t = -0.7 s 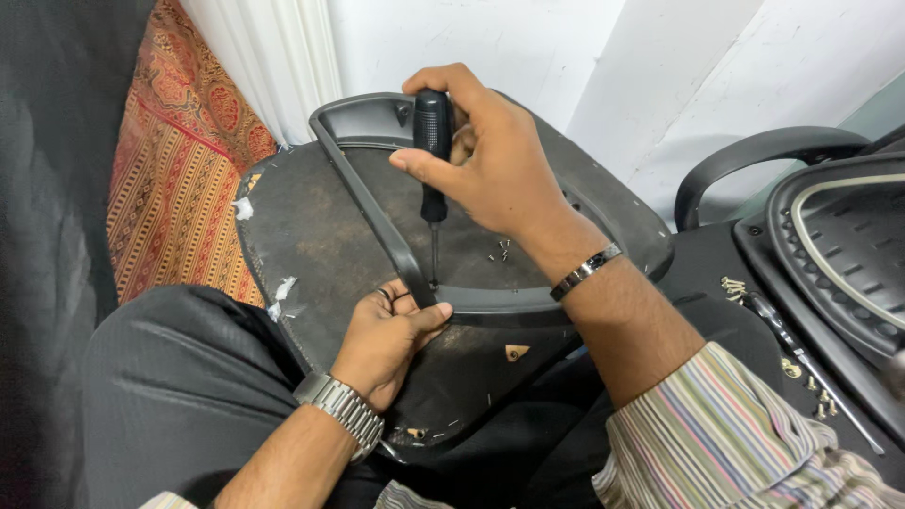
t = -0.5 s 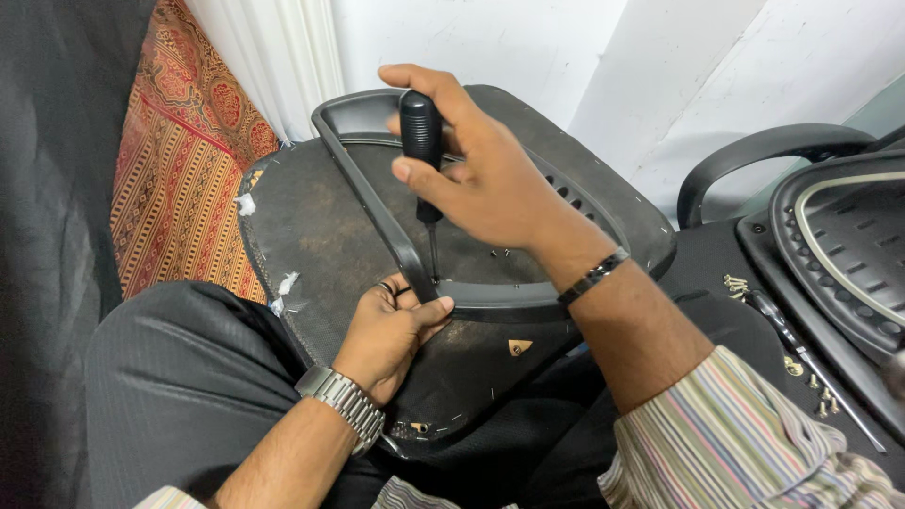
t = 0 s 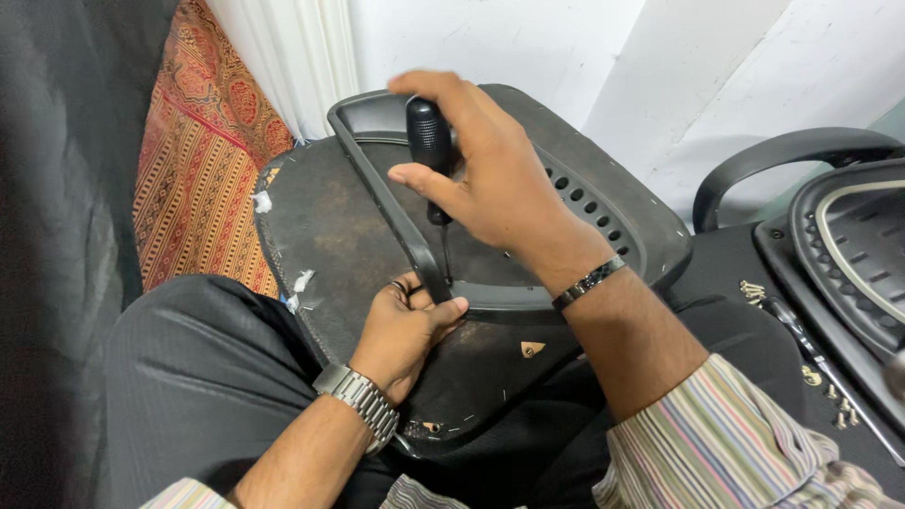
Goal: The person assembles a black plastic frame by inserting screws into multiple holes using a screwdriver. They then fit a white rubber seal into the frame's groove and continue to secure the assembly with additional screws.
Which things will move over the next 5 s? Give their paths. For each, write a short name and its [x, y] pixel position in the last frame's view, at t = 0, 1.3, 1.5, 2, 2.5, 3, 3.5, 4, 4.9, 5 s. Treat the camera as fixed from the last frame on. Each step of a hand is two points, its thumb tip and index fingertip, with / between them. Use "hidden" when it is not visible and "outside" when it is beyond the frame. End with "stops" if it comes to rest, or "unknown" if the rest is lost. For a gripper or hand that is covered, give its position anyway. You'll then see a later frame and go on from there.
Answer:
black-handled screwdriver: [434, 173] [429, 180] [430, 178] [433, 170] [450, 171] [455, 177] [451, 182] [453, 183] [634, 319] [621, 318]
small metal screw: [450, 283] [449, 285] [450, 285] [449, 286] [450, 287] [449, 287] [446, 289] [446, 286] [436, 277] [429, 266]
left hand: [461, 302]/[449, 281] [468, 302]/[448, 288] [470, 300]/[444, 287] [468, 303]/[446, 289] [465, 304]/[445, 290] [462, 304]/[442, 288] [458, 305]/[442, 282] [463, 299]/[443, 283] [440, 287]/[429, 263] [428, 274]/[429, 267]
right hand: [393, 173]/[397, 88] [414, 173]/[401, 91] [404, 162]/[402, 81] [429, 185]/[416, 76] [437, 162]/[442, 69] [446, 165]/[457, 84] [439, 179]/[452, 101] [436, 180]/[450, 102] [535, 354]/[573, 314] [519, 343]/[552, 308]

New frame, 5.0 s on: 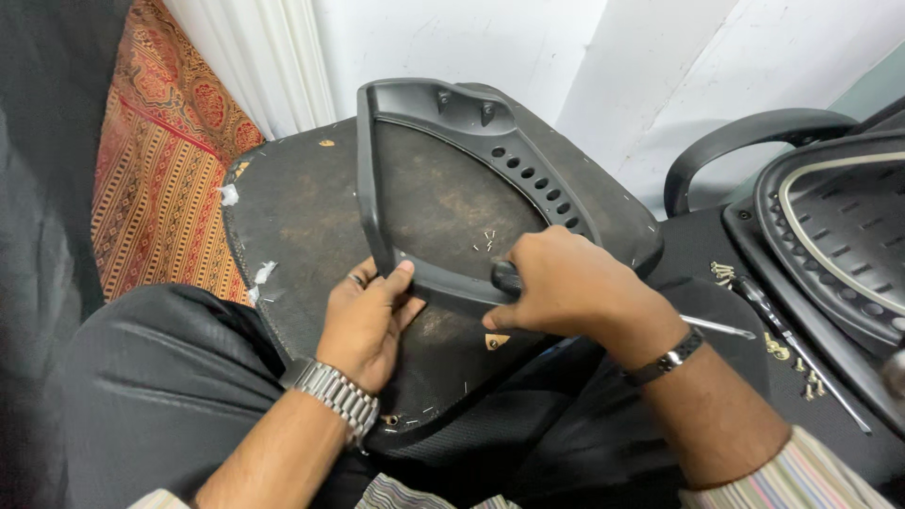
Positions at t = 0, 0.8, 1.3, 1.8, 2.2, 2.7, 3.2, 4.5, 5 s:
black-handled screwdriver: [594, 298] [579, 241] [554, 259] [559, 264] [565, 259] [565, 251] [560, 252] [478, 160] [463, 163]
left hand: [403, 264]/[405, 257] [456, 288]/[463, 301] [453, 281]/[450, 302] [452, 284]/[464, 298] [453, 287]/[459, 303] [453, 290]/[464, 302] [454, 294]/[459, 310] stops
right hand: [496, 328]/[527, 292] [485, 249]/[497, 245] [467, 266]/[466, 268] [463, 280]/[462, 282] [468, 277]/[469, 281] [476, 277]/[475, 282] [474, 286]/[473, 283] [458, 117]/[463, 62] [438, 127]/[437, 68]

